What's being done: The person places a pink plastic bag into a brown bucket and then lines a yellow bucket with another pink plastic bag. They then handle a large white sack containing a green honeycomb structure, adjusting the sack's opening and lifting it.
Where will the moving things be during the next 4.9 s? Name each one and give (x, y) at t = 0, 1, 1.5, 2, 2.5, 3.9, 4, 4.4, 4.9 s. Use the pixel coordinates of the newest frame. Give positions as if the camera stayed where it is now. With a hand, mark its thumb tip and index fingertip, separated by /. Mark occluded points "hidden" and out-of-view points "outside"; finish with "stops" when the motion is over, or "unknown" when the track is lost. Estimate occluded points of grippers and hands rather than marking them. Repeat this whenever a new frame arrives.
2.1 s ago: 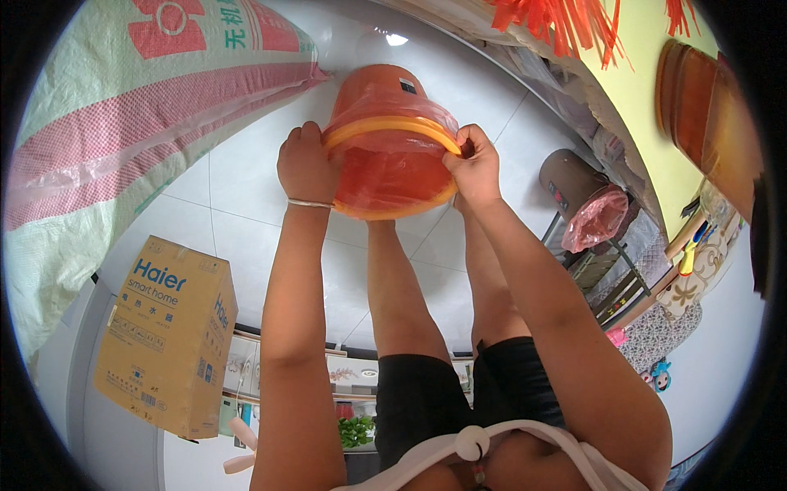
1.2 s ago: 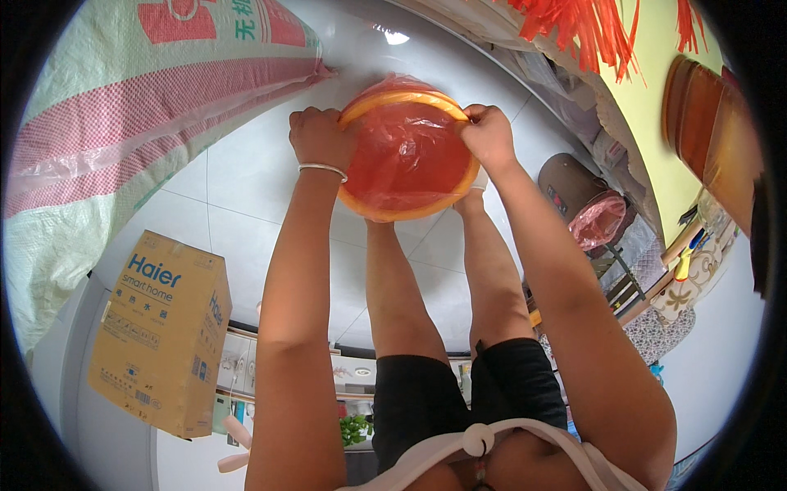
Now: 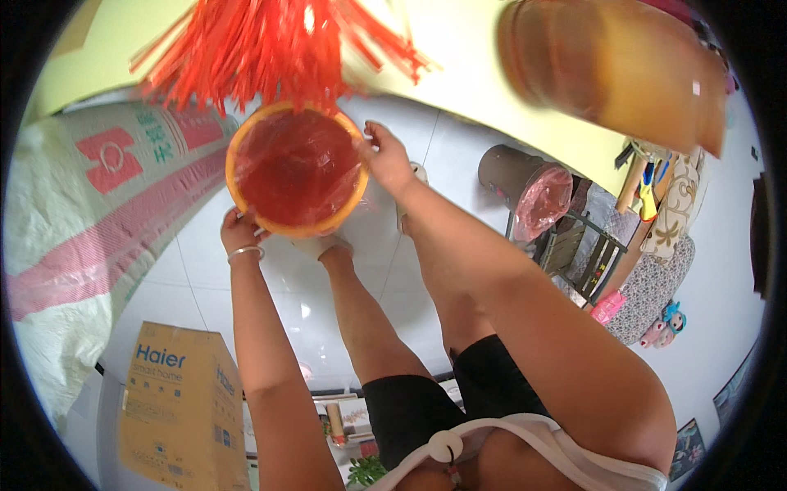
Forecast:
orange bucket with yellow rim: (296, 168) (357, 180) stops
pink plastic bag: (296, 168) (357, 176) stops
left hand: (253, 206)/(250, 205) (618, 134)/outside unknown
right hand: (356, 142)/(369, 127) (604, 121)/(620, 47) unknown

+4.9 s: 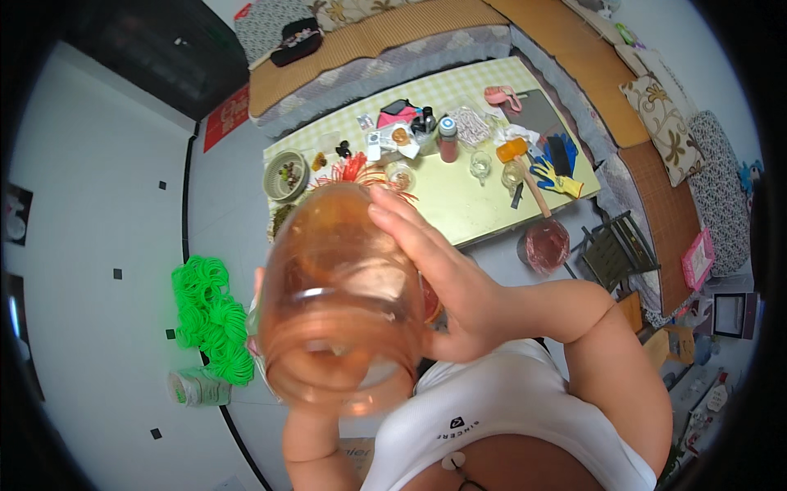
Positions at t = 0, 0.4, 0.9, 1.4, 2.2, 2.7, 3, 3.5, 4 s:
amber drinking jar: (341, 298) (439, 191) (463, 178) stops
small clear plastic bowl: (400, 178) (400, 178) (400, 178) (411, 177) (408, 194) (398, 197) (398, 201) (399, 197) (394, 195)
handful of nuts: (400, 180) (400, 180) (400, 180) (412, 178) (406, 195) (405, 199) (404, 202) (408, 196) (417, 189)
left hand: (342, 314)/(281, 261) (455, 228)/(412, 194) (464, 206)/(446, 178) (415, 200)/(416, 200) (405, 220)/(401, 220) (416, 226)/(393, 213) (409, 228)/(386, 219) (406, 224)/(387, 215) (391, 217)/(385, 213)
right hand: (411, 322)/(379, 212) (463, 219)/(457, 181) (477, 201)/(482, 176) (473, 227)/(472, 226) (426, 191)/(421, 189) (411, 199)/(399, 205) (408, 199)/(399, 200) (415, 199)/(407, 191) (429, 182)/(417, 183)

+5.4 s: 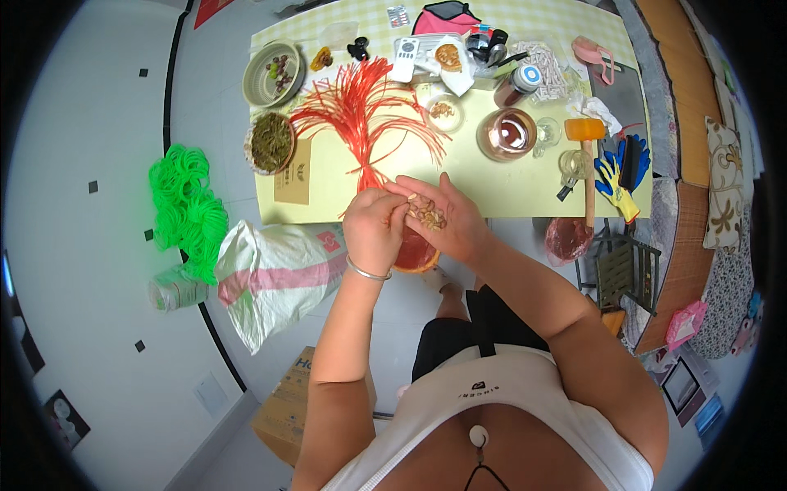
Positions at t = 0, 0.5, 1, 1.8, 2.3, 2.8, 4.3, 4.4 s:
handful of nuts: (425, 211) (393, 279) (376, 306) (353, 358) hidden hidden hidden hidden
left hand: (402, 206)/(401, 199) (368, 278)/(366, 279) (353, 308)/(351, 307) (354, 303)/(356, 298) (362, 277)/(361, 274) (386, 307)/(381, 306) (339, 313)/(334, 298) (342, 316)/(338, 300)
right hand: (436, 180)/(399, 181) (396, 240)/(355, 253) (378, 269)/(339, 282) (335, 319)/(303, 335) unknown

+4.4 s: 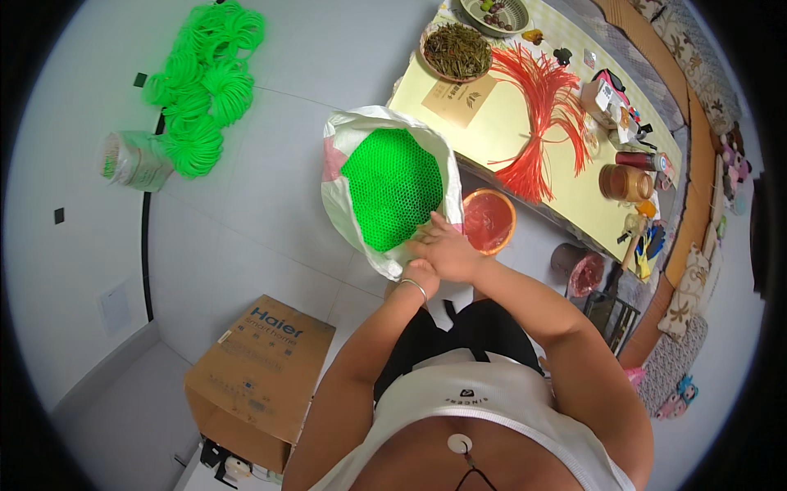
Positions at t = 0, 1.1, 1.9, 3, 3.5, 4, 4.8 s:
large white woven sack with pink stripe: (391, 191) (402, 205) (392, 196) (389, 178) (381, 172) (386, 177) (393, 192)
left hand: (436, 268)/(436, 249) (417, 292)/(416, 261) (356, 258)/(355, 245) (329, 200)/(324, 191) (354, 183)/(349, 161) (335, 166)/(338, 153) (367, 158)/(375, 149)
right hand: (429, 264)/(431, 243) (453, 266)/(449, 243) (464, 241)/(448, 236) (464, 170)/(468, 170) (449, 174)/(448, 148) (447, 157)/(445, 151) (428, 164)/(432, 165)

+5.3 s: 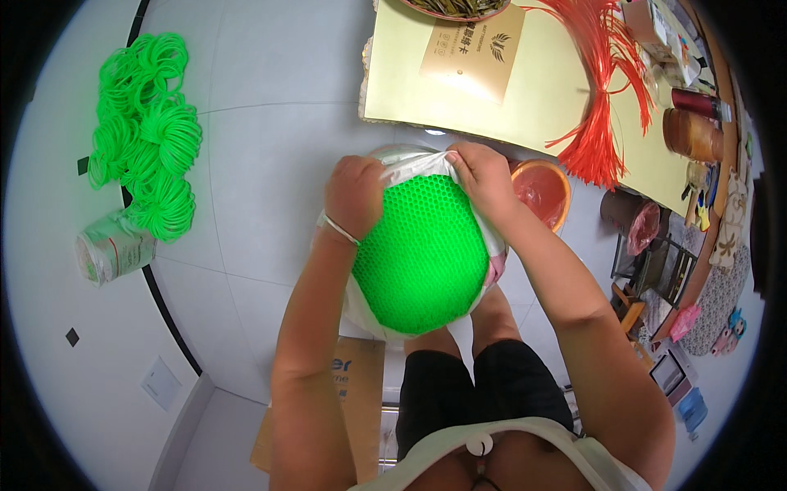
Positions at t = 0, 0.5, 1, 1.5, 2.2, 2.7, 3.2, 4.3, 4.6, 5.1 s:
large white woven sack with pink stripe: (416, 243) (422, 243) (424, 246) (428, 244) (415, 245) (418, 240) (414, 238) (393, 246) stops
left hand: (383, 174)/(381, 167) (381, 159)/(377, 158) (370, 167)/(373, 161) (413, 167)/(414, 140) (452, 164)/(441, 155) (470, 178)/(447, 165) (454, 158)/(445, 150) (340, 257)/(326, 254) (342, 263)/(329, 257) (330, 276)/(325, 271)
right hand: (449, 158)/(451, 154) (437, 148)/(445, 161) (469, 155)/(478, 171) (489, 179)/(490, 193) (479, 162)/(479, 178) (492, 183)/(487, 201) (486, 179)/(486, 188) (371, 178)/(376, 169) (373, 179)/(376, 169) (381, 179)/(378, 166)

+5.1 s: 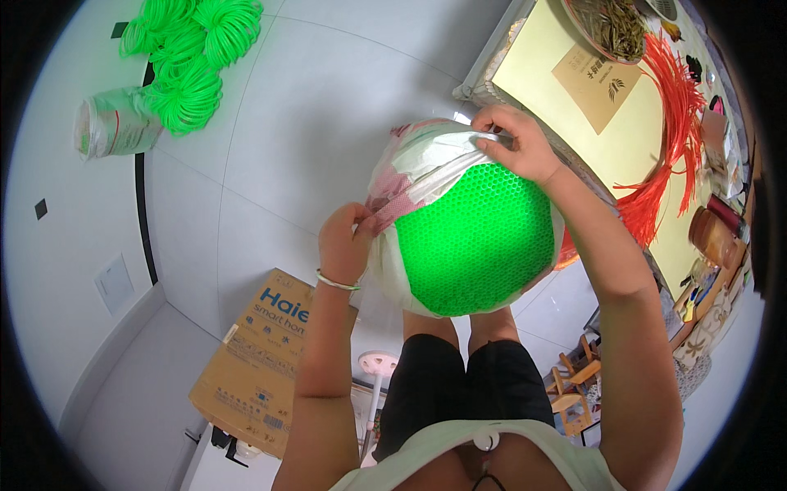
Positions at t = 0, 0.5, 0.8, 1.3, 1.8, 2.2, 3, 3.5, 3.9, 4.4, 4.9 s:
left hand: (372, 223)/(368, 216) (378, 231)/(374, 222) (373, 225)/(371, 215) (386, 220)/(384, 209) (377, 198)/(378, 173) (412, 174)/(415, 140) (443, 144)/(451, 135) (444, 131)/(441, 127) (443, 132)/(441, 130) (444, 135)/(441, 131) (405, 190)/(397, 182)
right hand: (480, 145)/(480, 132) (482, 160)/(478, 147) (486, 170)/(479, 154) (486, 169)/(471, 140) (483, 148)/(467, 130) (497, 157)/(490, 120) (513, 156)/(508, 141) (510, 135)/(497, 131) (476, 131)/(477, 129) (465, 128)/(465, 129) (470, 129)/(474, 126)

